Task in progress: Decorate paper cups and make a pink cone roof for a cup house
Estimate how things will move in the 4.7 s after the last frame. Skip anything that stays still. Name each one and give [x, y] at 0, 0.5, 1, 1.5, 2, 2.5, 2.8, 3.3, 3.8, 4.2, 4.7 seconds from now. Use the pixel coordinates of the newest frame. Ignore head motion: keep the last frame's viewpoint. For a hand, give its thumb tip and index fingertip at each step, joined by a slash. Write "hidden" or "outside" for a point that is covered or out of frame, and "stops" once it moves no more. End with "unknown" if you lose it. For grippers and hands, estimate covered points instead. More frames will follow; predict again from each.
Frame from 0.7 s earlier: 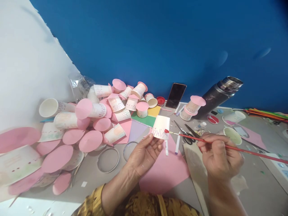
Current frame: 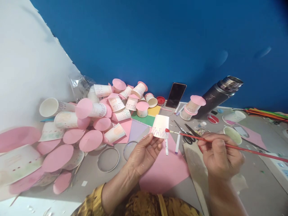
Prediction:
white paper cup with drawn decorations: [161, 127] [161, 127] [160, 126] [160, 126] [160, 126] [160, 125] [160, 125] [162, 127] [175, 144] [175, 143] [156, 126]
long red paintbrush: [225, 145] [225, 144] [226, 144] [224, 144] [225, 145] [226, 143] [228, 144] [232, 141] [210, 150] [208, 148] [214, 152]
left hand: [152, 135]/[153, 135] [154, 135]/[154, 134] [153, 135]/[153, 134] [153, 135]/[153, 134] [153, 135]/[153, 134] [153, 135]/[153, 133] [152, 135]/[153, 133] [153, 135]/[154, 135] [163, 143]/[162, 143] [167, 146]/[171, 145] [149, 131]/[151, 125]
right hand: [214, 139]/[205, 141] [215, 140]/[206, 141] [216, 139]/[207, 141] [213, 139]/[205, 141] [213, 139]/[204, 140] [216, 138]/[207, 140] [218, 138]/[209, 140] [226, 135]/[213, 132] [190, 135]/[185, 129] [189, 133]/[188, 126] [201, 144]/[198, 139]

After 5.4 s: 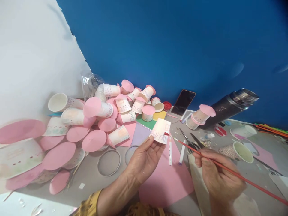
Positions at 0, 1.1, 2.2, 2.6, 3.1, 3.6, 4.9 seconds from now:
long red paintbrush: [222, 166] [225, 167] [225, 169] [225, 169] [225, 169] [237, 164] [236, 172]
right hand: [201, 157]/[201, 155] [201, 156]/[201, 155] [201, 159]/[201, 157] [202, 158]/[202, 157] [201, 158]/[202, 156] [219, 155]/[215, 155] [208, 159]/[208, 157]

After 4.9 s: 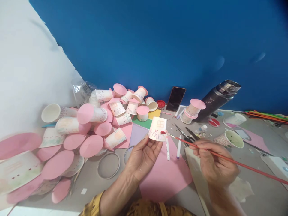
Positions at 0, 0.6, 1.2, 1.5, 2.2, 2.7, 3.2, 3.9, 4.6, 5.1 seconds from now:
white paper cup with drawn decorations: [158, 129] [157, 129] [157, 129] [157, 129] [160, 130] [158, 128] [157, 129] [159, 130] [178, 148] [173, 139]
long red paintbrush: [221, 157] [222, 155] [220, 158] [221, 157] [232, 153] [237, 157] [223, 170] [234, 160] [211, 162] [214, 160]
left hand: [148, 136]/[151, 131] [148, 136]/[151, 130] [148, 136]/[151, 130] [148, 136]/[151, 130] [152, 137]/[153, 135] [155, 137]/[154, 137] [156, 138]/[155, 138] [156, 138]/[155, 139] [171, 153]/[168, 155] [167, 149]/[165, 149]
right hand: [198, 149]/[197, 147] [199, 148]/[198, 147] [198, 150]/[196, 149] [199, 150]/[198, 149] [216, 142]/[208, 140] [218, 146]/[204, 142] [193, 154]/[186, 153] [211, 148]/[205, 145] [186, 141]/[186, 132] [192, 141]/[190, 128]

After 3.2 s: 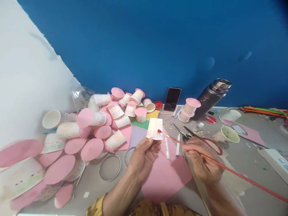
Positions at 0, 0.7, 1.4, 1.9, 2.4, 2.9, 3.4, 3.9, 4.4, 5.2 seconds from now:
white paper cup with drawn decorations: [155, 129] [156, 129] [176, 145] [170, 138] [153, 129] [150, 130] stops
long red paintbrush: [216, 163] [227, 153] [207, 157] [209, 154] [217, 155] [204, 163] [201, 164] [204, 164] [206, 162] [207, 162]
left hand: [154, 138]/[154, 137] [154, 138]/[153, 139] [168, 151]/[166, 153] [164, 147]/[163, 148] [156, 142]/[155, 142] [154, 140]/[152, 142] [154, 140]/[152, 141] stops
right hand: [189, 150]/[183, 150] [206, 144]/[200, 141] [183, 138]/[183, 130] [188, 139]/[186, 126] [204, 150]/[193, 147] [186, 155]/[183, 157] [184, 155]/[180, 156] [186, 154]/[183, 156] [187, 154]/[185, 155] [189, 153]/[186, 154]

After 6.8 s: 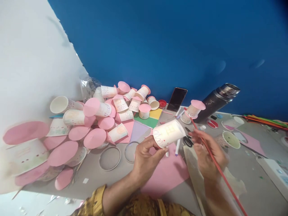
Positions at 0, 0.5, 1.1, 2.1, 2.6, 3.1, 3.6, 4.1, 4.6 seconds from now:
white paper cup with drawn decorations: [169, 133] [178, 142] [156, 125] stops
long red paintbrush: [212, 157] [214, 162] [223, 154] [207, 163] [209, 162] [213, 161] [214, 161] [215, 163] [206, 167]
left hand: [168, 148]/[164, 149] [169, 147]/[170, 149] [157, 135]/[153, 136] [156, 134]/[154, 134] [155, 134]/[154, 133] [156, 134]/[154, 133] [156, 134]/[154, 134] [157, 135]/[155, 134] [158, 136]/[156, 139]
right hand: [194, 142]/[194, 133] [190, 143]/[192, 130] [222, 151]/[204, 144] [187, 152]/[185, 151] [189, 151]/[187, 150] [192, 151]/[190, 149] [192, 150]/[191, 149] [195, 151]/[195, 150] [188, 155]/[187, 155]

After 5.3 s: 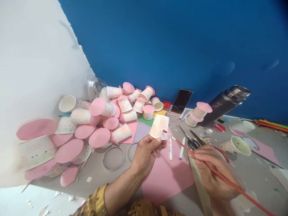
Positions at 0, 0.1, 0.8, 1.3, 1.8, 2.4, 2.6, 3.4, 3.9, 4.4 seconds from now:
white paper cup with drawn decorations: [159, 127] [159, 127] [160, 128] [160, 128] [161, 128] [162, 129] [162, 129] [165, 128] [162, 129] [162, 128]
long red paintbrush: [215, 172] [214, 172] [214, 171] [211, 172] [208, 172] [209, 172] [207, 172] [213, 175] [220, 173] [217, 173]
right hand: [195, 159]/[194, 159] [194, 158]/[194, 159] [194, 158]/[194, 159] [193, 160]/[192, 160] [191, 159]/[190, 160] [193, 160]/[191, 161] [192, 160]/[188, 161] [195, 161]/[194, 163] [202, 160]/[200, 161] [196, 158]/[194, 158]

